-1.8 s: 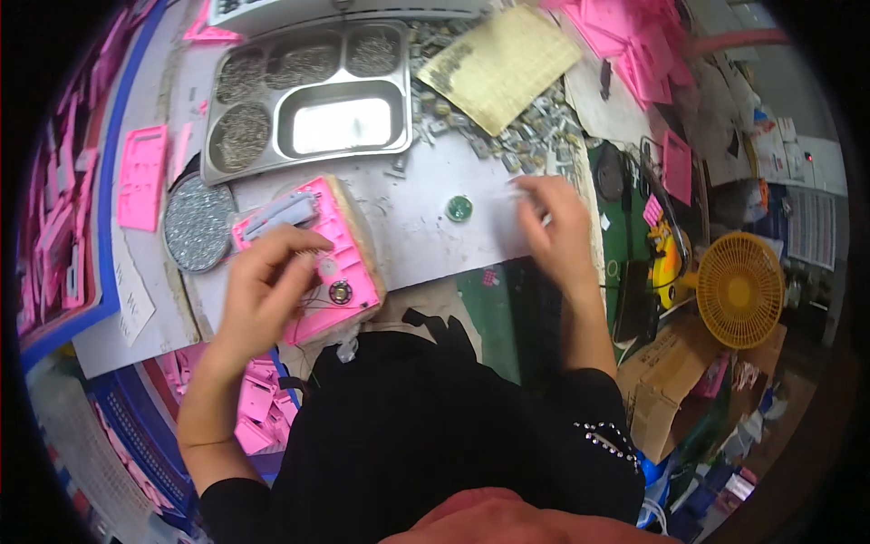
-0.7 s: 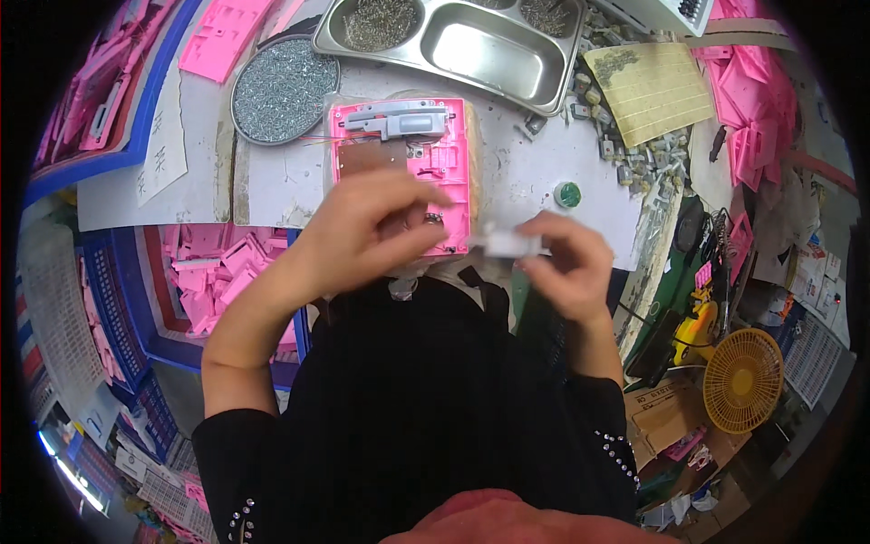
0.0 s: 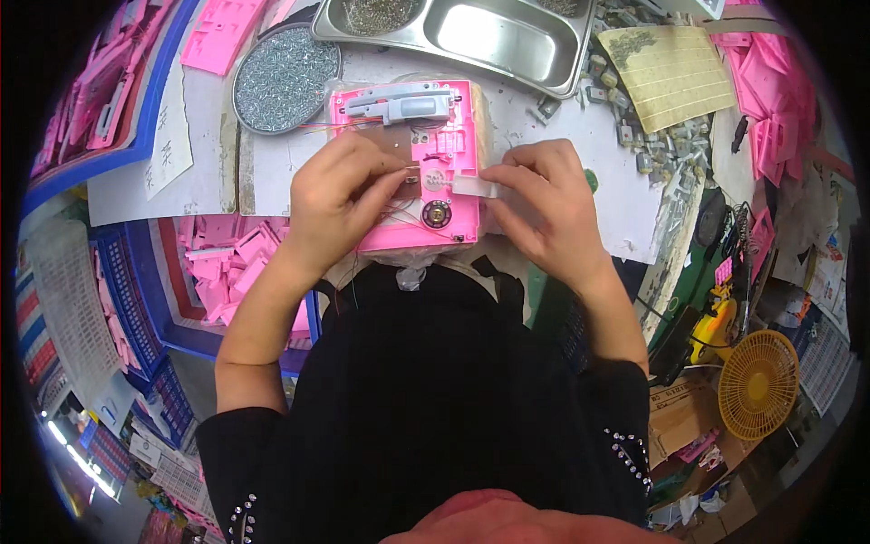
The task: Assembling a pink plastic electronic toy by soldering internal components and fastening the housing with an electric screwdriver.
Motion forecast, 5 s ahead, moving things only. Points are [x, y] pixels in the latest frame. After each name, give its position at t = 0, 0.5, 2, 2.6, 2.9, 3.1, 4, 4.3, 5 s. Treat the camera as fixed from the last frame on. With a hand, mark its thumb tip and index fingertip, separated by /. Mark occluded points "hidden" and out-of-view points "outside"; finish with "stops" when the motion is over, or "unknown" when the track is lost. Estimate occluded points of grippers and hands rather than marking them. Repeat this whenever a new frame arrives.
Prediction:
small silver DC motor: hidden hidden [523, 188] [627, 172] [621, 179] [627, 189] [600, 184] [589, 177] [486, 194]
translucent white plastic piece: [474, 186] [452, 183] hidden [450, 183] stops
left hand: [399, 174]/[397, 165] [412, 186]/[403, 177] [532, 196]/[542, 190] [620, 20]/[615, 14] [615, 29]/[616, 21] [621, 34]/[620, 29] [380, 222]/[376, 215] [400, 237]/[403, 228] [452, 226]/[454, 196]
right hand: [501, 201]/[492, 174] [483, 193]/[475, 174] [540, 208]/[554, 188] [640, 180]/[641, 166] [632, 191]/[635, 183] [627, 197]/[629, 197] [602, 202]/[601, 169] [597, 192]/[593, 159] [487, 223]/[476, 163]

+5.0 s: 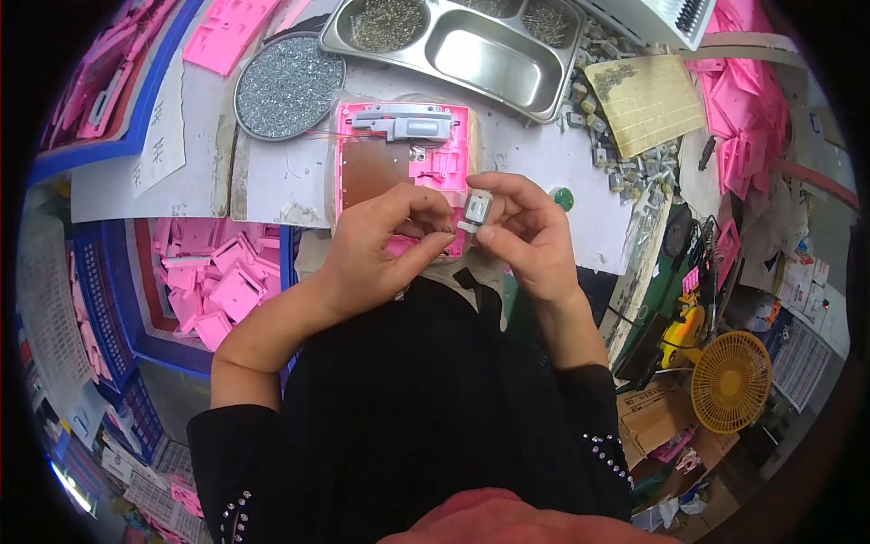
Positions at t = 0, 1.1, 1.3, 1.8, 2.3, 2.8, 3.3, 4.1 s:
small silver DC motor: [476, 208] [454, 243] [449, 242] [437, 219] [457, 171] [448, 163] [496, 185] [512, 186]
left hand: [444, 238]/[447, 210] [425, 241]/[423, 230] [426, 244]/[422, 231] [421, 229]/[415, 216] [352, 184]/[342, 173] [350, 170]/[344, 158] [441, 155]/[447, 137] [419, 190]/[440, 176]
right hand: [477, 235]/[467, 180] [444, 254]/[450, 228] [444, 255]/[445, 231] [455, 240]/[444, 215] [467, 182]/[464, 155] [458, 174]/[457, 154] [500, 201]/[504, 172] [515, 200]/[519, 176]

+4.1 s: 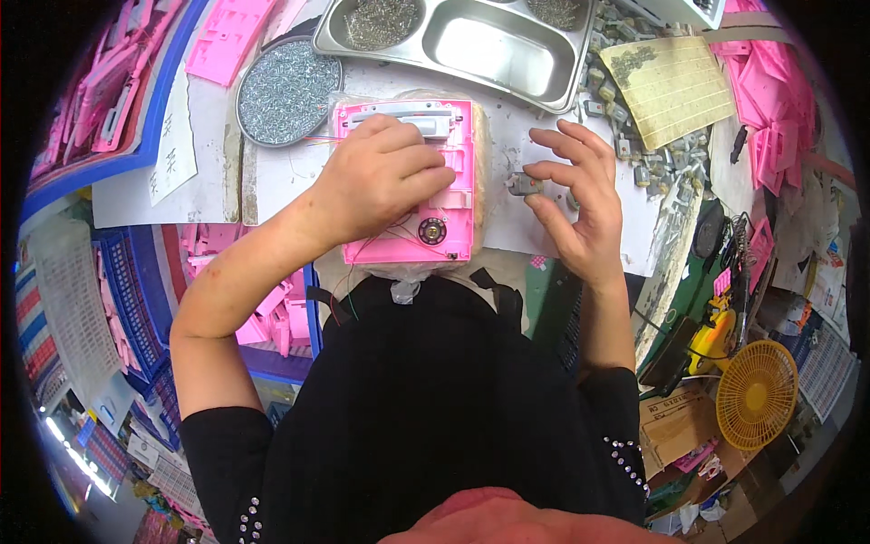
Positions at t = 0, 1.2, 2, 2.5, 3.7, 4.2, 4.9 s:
small silver DC motor: [523, 184] [527, 186] [520, 185] [524, 186] [463, 162] stops
left hand: [425, 191]/[445, 175] [452, 147]/[455, 133] [418, 166]/[420, 159] [410, 163]/[410, 167] [418, 202]/[420, 171] [430, 206]/[439, 169] [437, 206]/[447, 168]
right hand: [528, 199]/[530, 173] [531, 202]/[535, 175] [525, 200]/[526, 172] [530, 201]/[531, 173] [473, 175]/[471, 149] [468, 174]/[465, 151] [471, 169]/[484, 158]

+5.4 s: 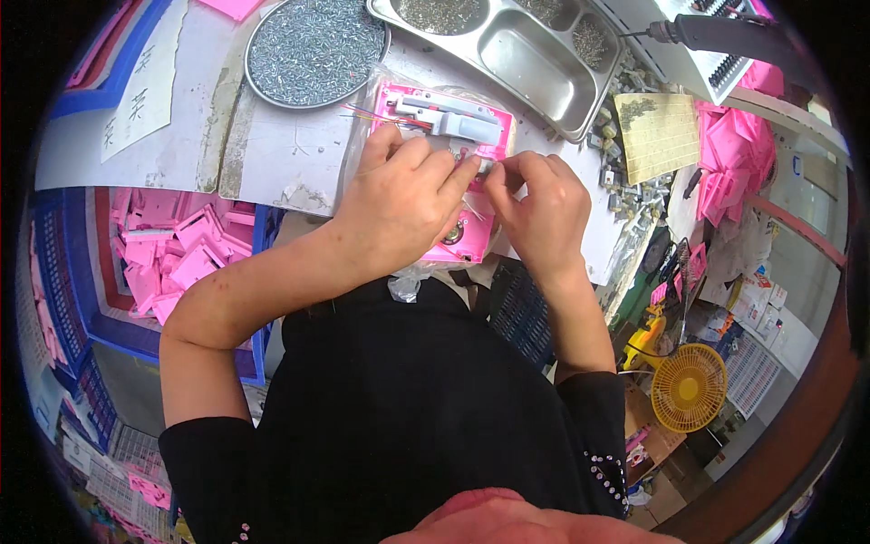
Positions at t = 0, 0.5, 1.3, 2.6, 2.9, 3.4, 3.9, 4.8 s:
left hand: [450, 202]/[474, 163] [459, 207]/[483, 168] [469, 208]/[484, 181] [395, 195]/[389, 187] [391, 185]/[384, 174] [401, 180]/[394, 168] [403, 185]/[397, 175] [360, 168]/[359, 144]
right hand: [493, 168]/[509, 178] [508, 174]/[509, 176] [500, 200]/[501, 178] [447, 161]/[450, 152] [454, 164]/[445, 150] [447, 155]/[427, 128] [434, 148]/[419, 133] [468, 164]/[474, 157]

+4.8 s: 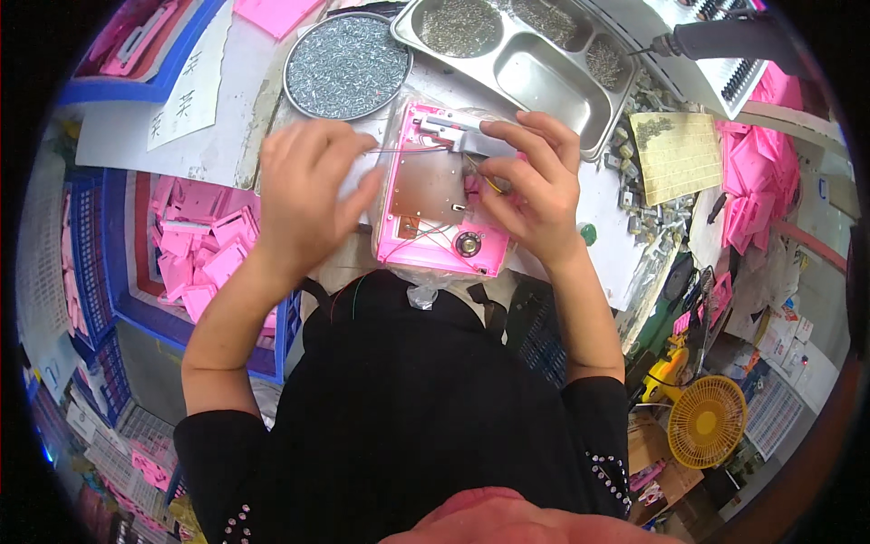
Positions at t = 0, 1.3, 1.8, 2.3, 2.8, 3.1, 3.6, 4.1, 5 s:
black soldering iron: [703, 299] [703, 319] [674, 303] [622, 198] [611, 206] [609, 213] [624, 276] [615, 265] [619, 266]
left hand: [380, 176]/[379, 153] [486, 167]/[495, 157] [489, 177]/[489, 166] [486, 181]/[483, 175] [481, 183]/[478, 178] [490, 184]/[486, 178] [485, 193]/[489, 183] stops
right hand: [483, 178]/[487, 170] [707, 329]/[706, 327] [627, 296]/[657, 268] [510, 185]/[551, 130] [505, 183]/[547, 135] [500, 193]/[546, 150] [556, 273]/[572, 258] [547, 266]/[562, 252] [556, 267]/[572, 252]

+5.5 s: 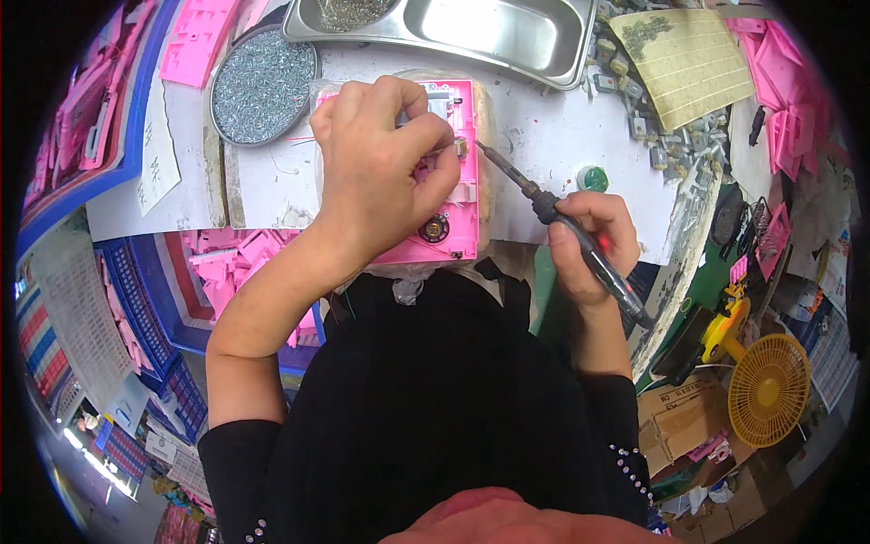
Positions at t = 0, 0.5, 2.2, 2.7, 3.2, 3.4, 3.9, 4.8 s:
black soldering iron: [571, 235] [562, 227] [569, 201] [455, 103] [456, 98] [455, 96] [453, 100] [517, 225]
left hand: [443, 152]/[438, 144] [443, 150]/[440, 141] [355, 153]/[348, 134] [391, 132]/[388, 118] [384, 130]/[398, 129] [386, 130]/[397, 132] [389, 130]/[397, 132] [386, 142]/[383, 140]
right hand: [546, 224]/[564, 200] [538, 225]/[552, 197] [547, 196]/[569, 160] [402, 114]/[414, 44] [405, 118]/[422, 42] [401, 121]/[421, 43] [406, 119]/[424, 48] [487, 215]/[503, 190]

